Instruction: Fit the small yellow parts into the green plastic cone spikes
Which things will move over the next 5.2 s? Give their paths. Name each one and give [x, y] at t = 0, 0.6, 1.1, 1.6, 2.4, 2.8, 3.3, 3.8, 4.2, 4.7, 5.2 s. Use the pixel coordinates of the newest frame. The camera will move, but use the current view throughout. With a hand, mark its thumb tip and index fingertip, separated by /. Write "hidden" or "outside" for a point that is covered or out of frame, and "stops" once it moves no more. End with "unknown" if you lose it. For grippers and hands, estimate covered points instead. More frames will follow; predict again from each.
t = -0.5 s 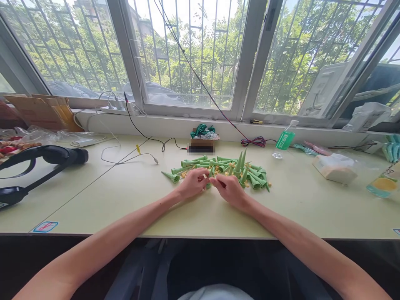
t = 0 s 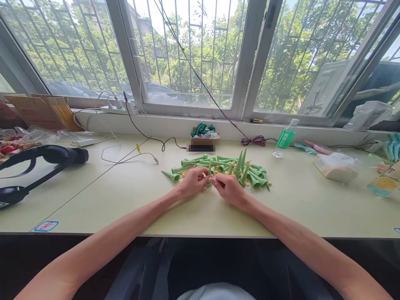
small yellow plastic part: hidden [193, 182] [195, 182] [197, 182] [210, 179] [213, 179] [213, 181] [212, 175] stops
left hand: [212, 176]/[208, 179] [195, 170]/[192, 173] [197, 183]/[194, 182] [199, 181]/[196, 183] [210, 181]/[207, 182] [214, 181]/[211, 182] [215, 181]/[206, 181] [213, 175]/[208, 181] [213, 174]/[211, 181] [213, 173]/[209, 179] [213, 172]/[208, 179]
right hand: [212, 180]/[222, 188] [212, 180]/[219, 188] [213, 179]/[219, 187] [212, 180]/[216, 187] [213, 180]/[213, 183] [212, 183]/[212, 182] [210, 185]/[211, 183] [212, 179]/[212, 179] [214, 176]/[212, 175] [214, 177]/[215, 178] [213, 178]/[215, 180]

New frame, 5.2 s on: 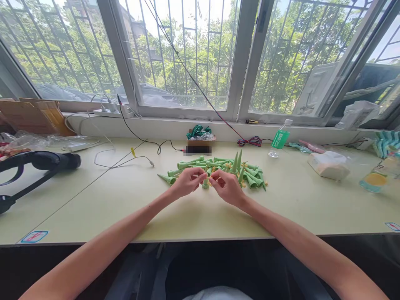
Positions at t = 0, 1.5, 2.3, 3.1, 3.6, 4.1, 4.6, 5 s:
green plastic cone spike: [206, 182] [206, 182] [206, 182] [201, 179] [196, 171] [199, 174] [201, 176] [201, 177]
left hand: [209, 175]/[205, 181] [198, 161]/[205, 168] [203, 169]/[208, 171] [209, 175]/[205, 179] [204, 169]/[201, 173] [206, 170]/[204, 174] [208, 173]/[206, 177] [209, 175]/[205, 179]

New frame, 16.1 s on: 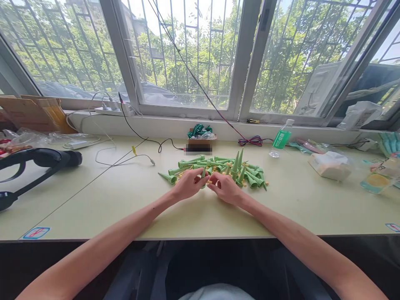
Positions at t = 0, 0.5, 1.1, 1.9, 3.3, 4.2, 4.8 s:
left hand: [209, 178]/[206, 181] [209, 178]/[206, 181] [209, 178]/[206, 182] [209, 179]/[206, 181] [209, 179]/[207, 183] [211, 181]/[208, 182] [205, 186]/[208, 183]

